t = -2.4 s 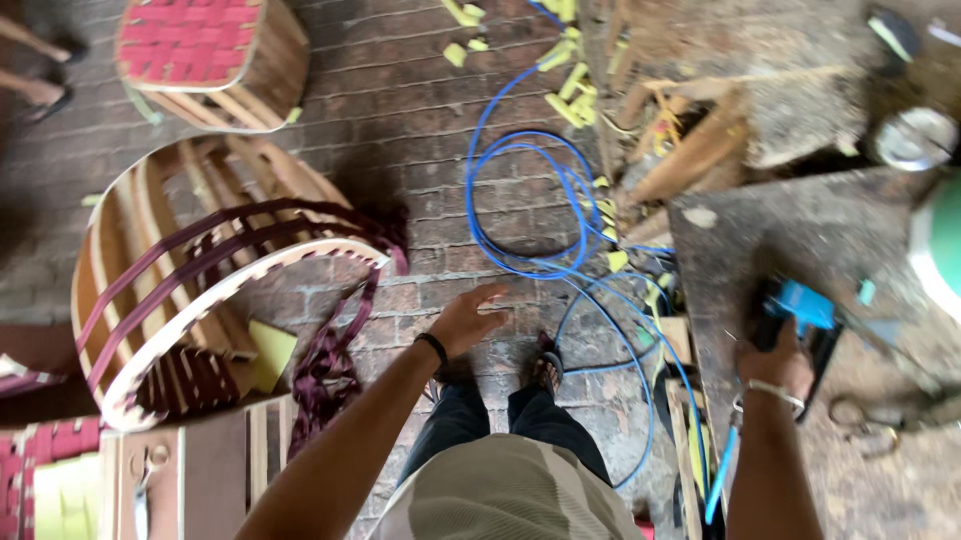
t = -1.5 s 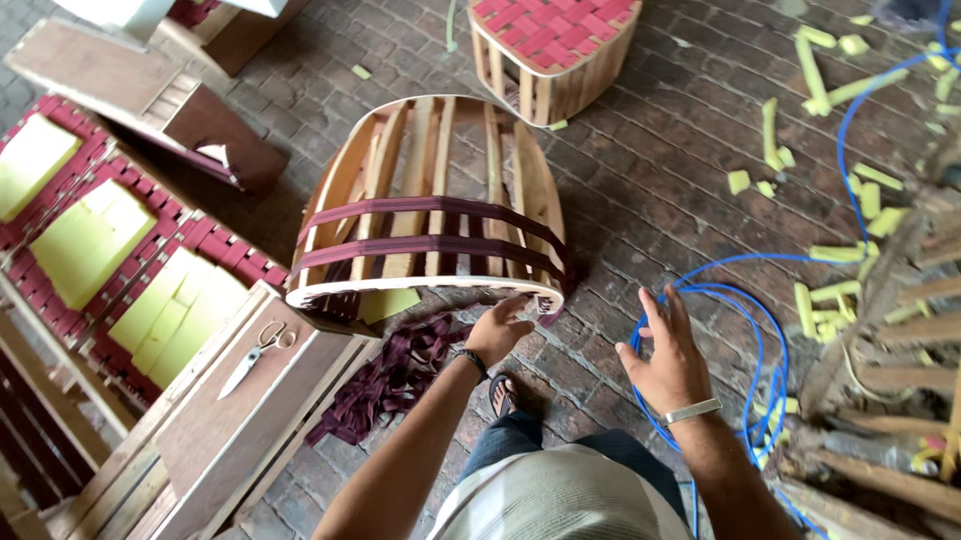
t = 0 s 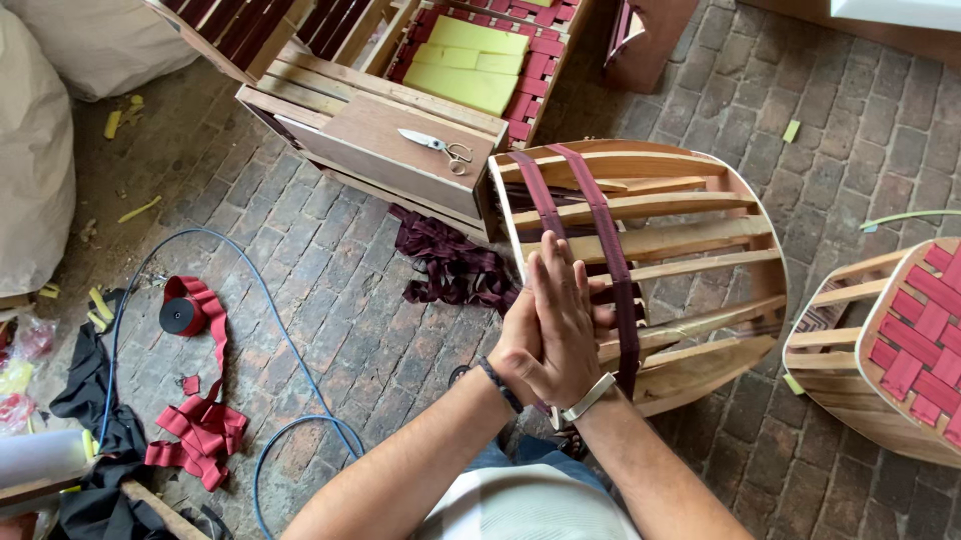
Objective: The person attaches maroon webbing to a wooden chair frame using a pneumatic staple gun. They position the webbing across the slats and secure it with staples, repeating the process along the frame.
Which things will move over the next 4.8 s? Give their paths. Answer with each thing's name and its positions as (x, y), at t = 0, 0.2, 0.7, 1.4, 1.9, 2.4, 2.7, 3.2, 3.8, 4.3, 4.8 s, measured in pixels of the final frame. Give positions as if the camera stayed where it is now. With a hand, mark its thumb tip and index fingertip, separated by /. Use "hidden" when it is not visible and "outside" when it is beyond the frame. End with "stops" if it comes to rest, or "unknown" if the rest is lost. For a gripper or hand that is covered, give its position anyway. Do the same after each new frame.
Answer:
curved wooden chair frame: (653, 278) (653, 278) (653, 278) (653, 278) (653, 278) (629, 262) (666, 245) (717, 232) (711, 200) (681, 140) (698, 115)
left hand: (530, 272)/(580, 285) (491, 258)/(532, 271) (314, 238)/(380, 213) (344, 226)/(301, 193) (442, 245)/(405, 205) (532, 287)/(519, 295) (615, 278)/(578, 273) (713, 244)/(685, 234) (677, 160)/(650, 152) (601, 224)/(585, 200) (657, 93)/(636, 97)
right hand: (510, 359)/(538, 252) (463, 356)/(489, 250) (419, 240)/(493, 182) (454, 242)/(535, 201) (531, 280)/(614, 239) (634, 332)/(664, 310) (665, 350)/(692, 325) (716, 327)/(779, 318) (671, 272)/(723, 285) (690, 148)/(758, 189) outside/(792, 25)

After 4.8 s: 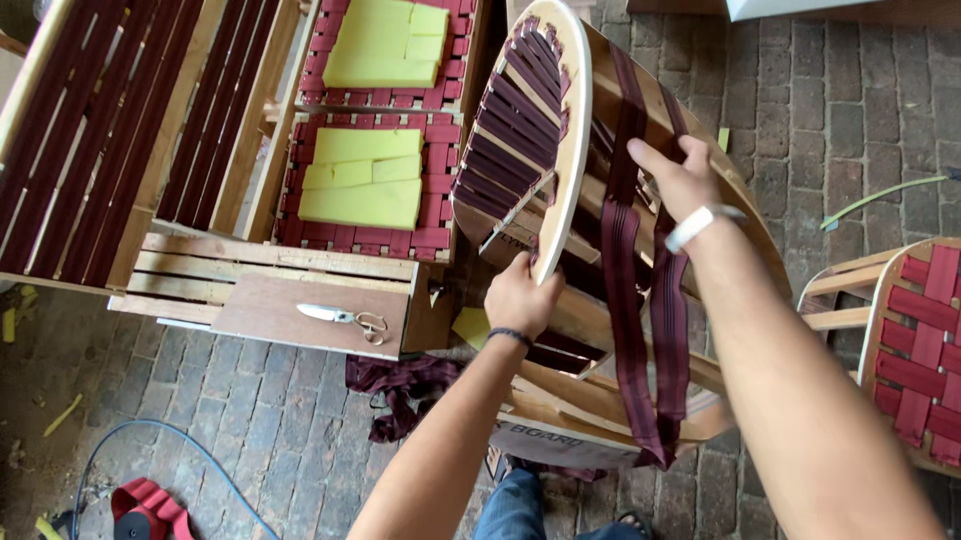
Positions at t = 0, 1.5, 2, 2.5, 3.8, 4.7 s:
curved wooden chair frame: (616, 247) (679, 195) (662, 191) (641, 190) (701, 161) (702, 148)
maroon webbing strap: (620, 270) (620, 270) (567, 157) (517, 179) (557, 226) (536, 206)
maroon webbing strap: (668, 293) (668, 293) (618, 124) (590, 155) (588, 202) (613, 172)
left hand: (558, 274)/(537, 266) (506, 222)/(509, 244) (502, 224)/(516, 261) (488, 235)/(507, 267) (605, 260)/(556, 234) (602, 246)/(586, 253)
right hand: (639, 149)/(694, 144) (717, 199)/(717, 192) (677, 177)/(684, 168) (654, 233)/(690, 175) (686, 342)/(685, 350) (683, 320)/(648, 268)

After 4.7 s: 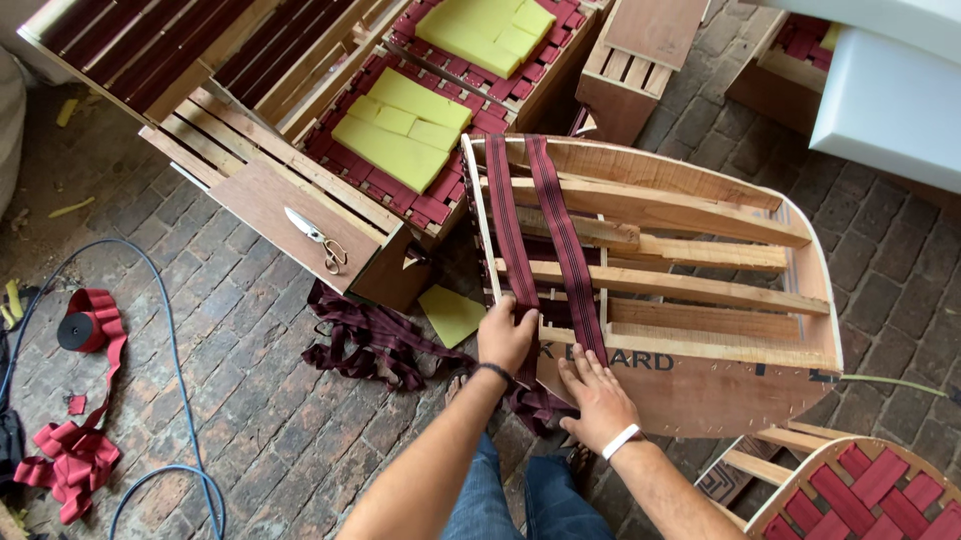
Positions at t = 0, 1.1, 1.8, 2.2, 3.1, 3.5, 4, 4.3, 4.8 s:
curved wooden chair frame: (653, 278) (676, 271) (674, 275) (679, 279) (618, 292) (599, 285) (466, 224) stops
maroon webbing strap: (510, 247) (543, 270) (546, 261) (551, 266) (499, 256) (485, 253) (476, 265) stops
maroon webbing strap: (569, 255) (590, 256) (590, 256) (594, 252) (560, 252) stops
left hand: (536, 315)/(520, 314) (585, 395)/(588, 376) (576, 364)/(549, 322) (567, 347)/(554, 334) (258, 341)/(295, 348) (154, 312)/(184, 336) outside (339, 522)/(348, 539) (377, 479)/(378, 483)
right hand: (562, 423)/(560, 358) (578, 375)/(597, 386) (584, 387)/(587, 367) (595, 374)/(595, 346) (534, 379)/(574, 353) (519, 382)/(567, 348) (528, 433)/(556, 420) (489, 507)/(514, 501) outside

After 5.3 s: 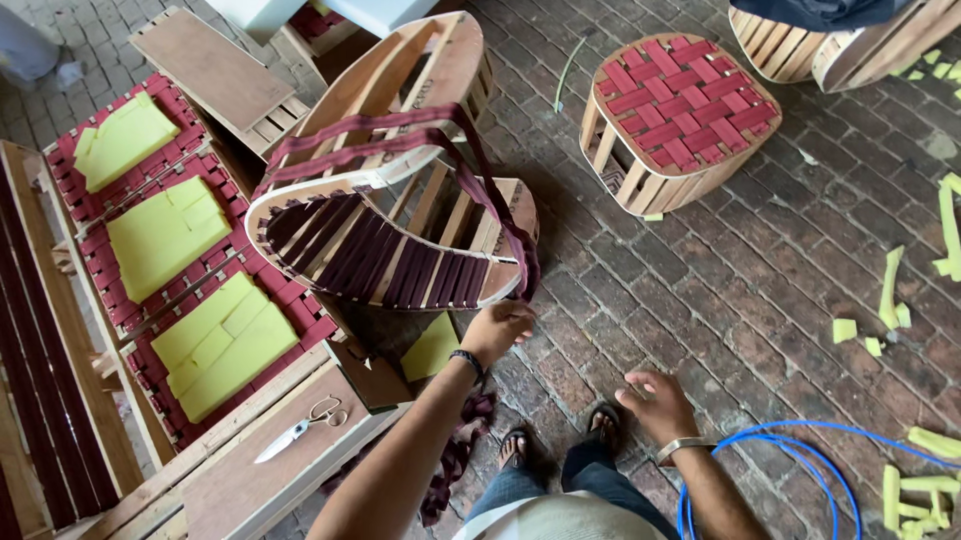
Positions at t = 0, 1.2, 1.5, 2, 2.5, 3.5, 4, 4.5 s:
curved wooden chair frame: (398, 172) (398, 172) (398, 172) (398, 172) (398, 172) (398, 172) (412, 90) (381, 67)
blue pneumatic staple gun: hidden hidden outside outside outside (614, 127) (522, 55) (434, 52)
maroon webbing strap: (368, 152) (368, 152) (368, 152) (368, 152) (368, 152) (368, 152) (353, 84) (345, 108)
left hand: (530, 320)/(534, 315) (635, 485)/(640, 477) outside outside (606, 461)/(607, 456) (497, 220)/(491, 222) (439, 114)/(397, 101) (439, 138)/(406, 134)
right hand: (620, 393)/(627, 377) outside outside outside outside (627, 149)/(631, 136) (538, 72)/(538, 59) (456, 63)/(450, 58)

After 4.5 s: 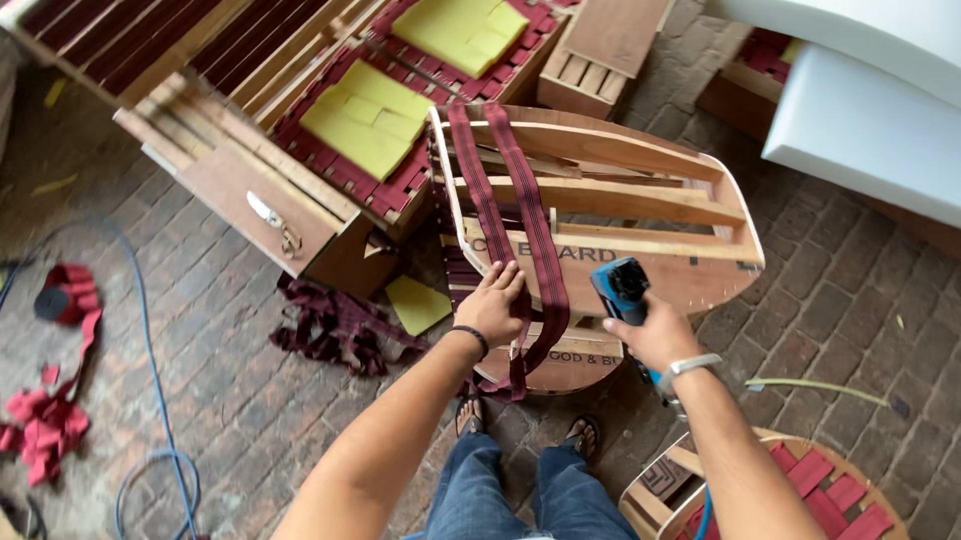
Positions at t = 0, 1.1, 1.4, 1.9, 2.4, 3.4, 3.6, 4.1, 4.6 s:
curved wooden chair frame: (589, 225) (580, 287) (585, 285) (522, 313) stops
blue pneumatic staple gun: (622, 289) (557, 375) (579, 380) (583, 415) (582, 429) (530, 418) (531, 402) (543, 406) (547, 416)
maroon webbing strap: (485, 210) (441, 266) (455, 253) (460, 291) (440, 323) (401, 357) (403, 358) (399, 365) (403, 372)
left hand: (518, 314)/(520, 270) (458, 283)/(429, 280) (468, 269)/(478, 271) (497, 416)/(506, 437) (505, 438)/(515, 461) (481, 436)/(500, 453) (492, 457)/(513, 477) (525, 463)/(539, 506) (525, 455)/(543, 510)
right hand: (607, 324)/(624, 310) (554, 404)/(569, 393) (571, 411)/(587, 404) (577, 439)/(590, 437) (578, 451)/(594, 443) (528, 454)/(540, 446) (526, 439)/(540, 435) (541, 444)/(555, 446) (548, 456)/(563, 455)

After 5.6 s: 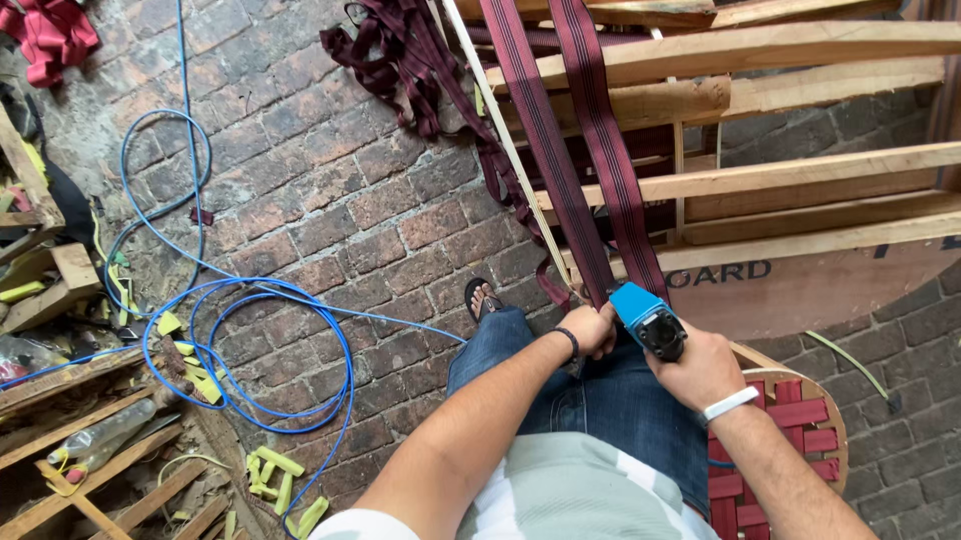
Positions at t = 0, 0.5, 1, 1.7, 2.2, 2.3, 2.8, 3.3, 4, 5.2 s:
curved wooden chair frame: (721, 150) (721, 150) (721, 150) (721, 150) (721, 150) (721, 150) (721, 150) (725, 172) (670, 106) (638, 27)
blue pneumatic staple gun: (647, 321) (642, 329) (626, 321) (701, 276) (713, 268) (723, 262) (742, 252) (782, 262) (811, 125) (833, 13)
maroon webbing strap: (610, 153) (610, 153) (610, 153) (610, 153) (559, 108) (561, 117) (585, 144) (540, 180) (529, 231) (491, 231)
left hand: (617, 299)/(608, 352) (620, 316)/(613, 351) (626, 325)/(621, 343) (572, 260)/(568, 262) (609, 113)/(633, 129) (623, 164)/(646, 180) (684, 344)/(689, 374) (715, 350)/(722, 406) (717, 276)/(736, 295) (682, 195)/(707, 194)
right hand: (648, 352)/(656, 329) (645, 356)/(651, 338) (636, 355)/(640, 333) (684, 306)/(704, 307) (691, 301)/(706, 300) (701, 294)/(713, 296) (715, 284)/(724, 290) (764, 295)/(776, 296) (808, 173)/(822, 174) (870, 38)/(888, 23)

